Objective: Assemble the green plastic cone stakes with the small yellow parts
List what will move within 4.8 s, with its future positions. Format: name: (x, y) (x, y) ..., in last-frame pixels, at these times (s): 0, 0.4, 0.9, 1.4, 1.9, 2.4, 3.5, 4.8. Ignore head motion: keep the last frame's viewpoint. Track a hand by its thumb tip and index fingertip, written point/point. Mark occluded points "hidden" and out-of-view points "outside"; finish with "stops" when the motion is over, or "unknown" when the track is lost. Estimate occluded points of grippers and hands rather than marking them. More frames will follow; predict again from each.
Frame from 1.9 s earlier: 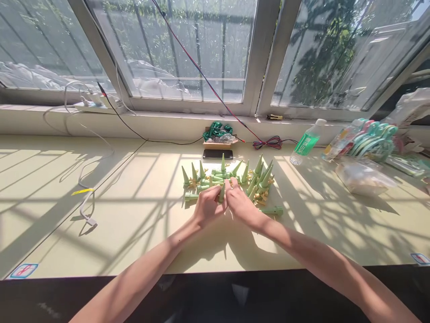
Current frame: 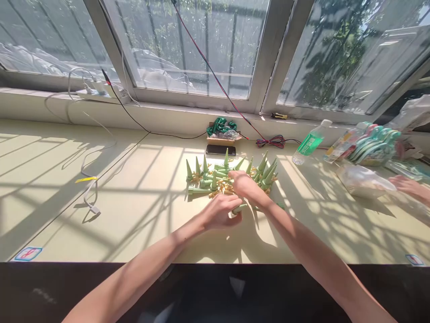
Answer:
green plastic cone stake: (239, 209) (239, 209) (237, 210) (236, 209) (235, 211) (230, 205) (231, 187) (231, 187)
small yellow part: hidden hidden hidden hidden (230, 179) (238, 193) (241, 190) (240, 190)
left hand: (236, 212)/(232, 214) (235, 213)/(231, 215) (235, 213)/(231, 215) (233, 213)/(230, 214) (232, 217)/(230, 218) (233, 208)/(233, 209) (236, 185)/(232, 195) (236, 187)/(233, 196)

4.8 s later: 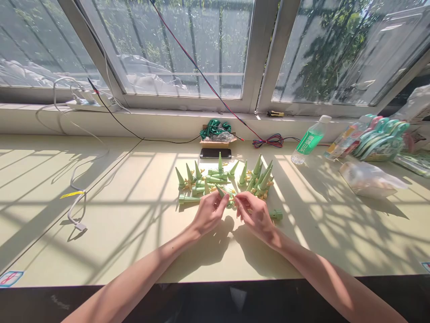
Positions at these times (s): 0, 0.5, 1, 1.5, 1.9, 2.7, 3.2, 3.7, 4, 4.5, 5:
green plastic cone stake: (224, 196) (225, 195) (224, 195) (226, 197) (224, 198) (227, 199) (227, 201) stops
left hand: (230, 195)/(227, 204) (229, 198)/(228, 203) (229, 199)/(226, 205) (228, 200)/(228, 204) (228, 199)/(227, 205) (234, 208)/(232, 202) (234, 208)/(230, 206) (233, 207)/(229, 211) (232, 205)/(230, 210) (231, 198)/(227, 208) (229, 201)/(225, 211)
right hand: (236, 202)/(234, 203) (236, 201)/(236, 206) (235, 202)/(238, 211) (236, 200)/(238, 210) (234, 202)/(234, 207) (235, 200)/(242, 213) (235, 200)/(243, 214) (236, 199)/(243, 215) (236, 199)/(242, 216) (233, 202)/(243, 215) (234, 201)/(241, 219)

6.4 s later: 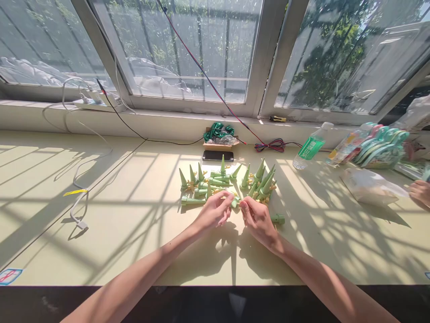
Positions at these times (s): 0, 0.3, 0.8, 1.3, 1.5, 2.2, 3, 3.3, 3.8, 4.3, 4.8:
left hand: (235, 195)/(235, 202) (237, 198)/(235, 202) (237, 209)/(238, 201) (229, 191)/(230, 214) (230, 191)/(232, 224) (238, 204)/(236, 212) (237, 204)/(238, 197) (233, 195)/(233, 222) (238, 201)/(235, 215) (241, 210)/(239, 200) (231, 192)/(234, 219)

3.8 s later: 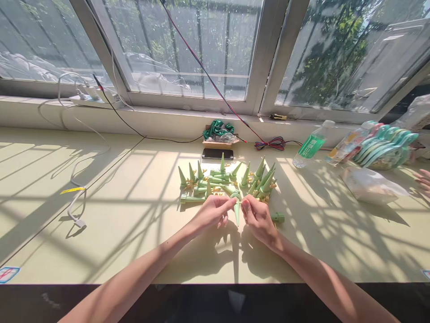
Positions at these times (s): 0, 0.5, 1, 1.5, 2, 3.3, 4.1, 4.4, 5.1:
left hand: (237, 200)/(235, 214) (240, 208)/(239, 199) (231, 190)/(234, 217) (235, 198)/(234, 215) (239, 210)/(237, 202) (241, 205)/(235, 205) (229, 189)/(227, 216) (236, 196)/(233, 219) (241, 210)/(240, 199)
right hand: (244, 201)/(248, 216) (246, 199)/(249, 215) (246, 201)/(248, 215) (244, 201)/(248, 216) (243, 199)/(251, 214) (244, 201)/(252, 216) (244, 204)/(247, 217) (242, 208)/(240, 220) (245, 202)/(248, 218)

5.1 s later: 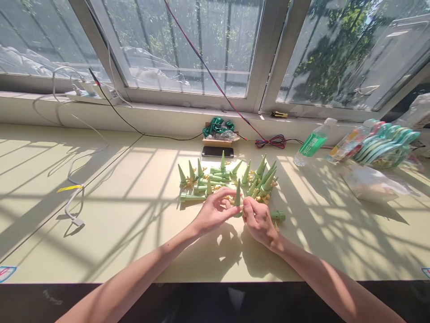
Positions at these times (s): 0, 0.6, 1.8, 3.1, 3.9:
left hand: (242, 209)/(241, 197) (235, 192)/(233, 220) (238, 215)/(243, 198) (241, 211)/(243, 203) (238, 198)/(233, 213)

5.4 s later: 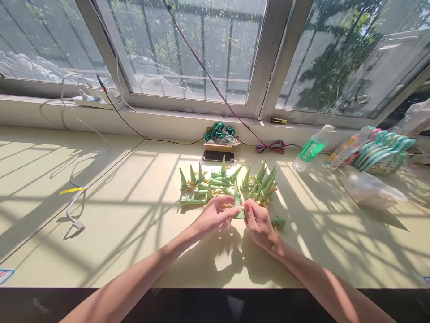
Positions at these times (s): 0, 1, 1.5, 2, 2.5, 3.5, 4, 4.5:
green plastic cone stake: (238, 206) (236, 208) (237, 216) (242, 200) (238, 207) (242, 201) (238, 208) (238, 211)
left hand: (242, 209)/(238, 211) (237, 198)/(238, 224) (243, 210)/(237, 207) (237, 199)/(235, 206) (237, 199)/(238, 219) (237, 199)/(235, 210) (238, 200)/(235, 223) (243, 213)/(237, 204)

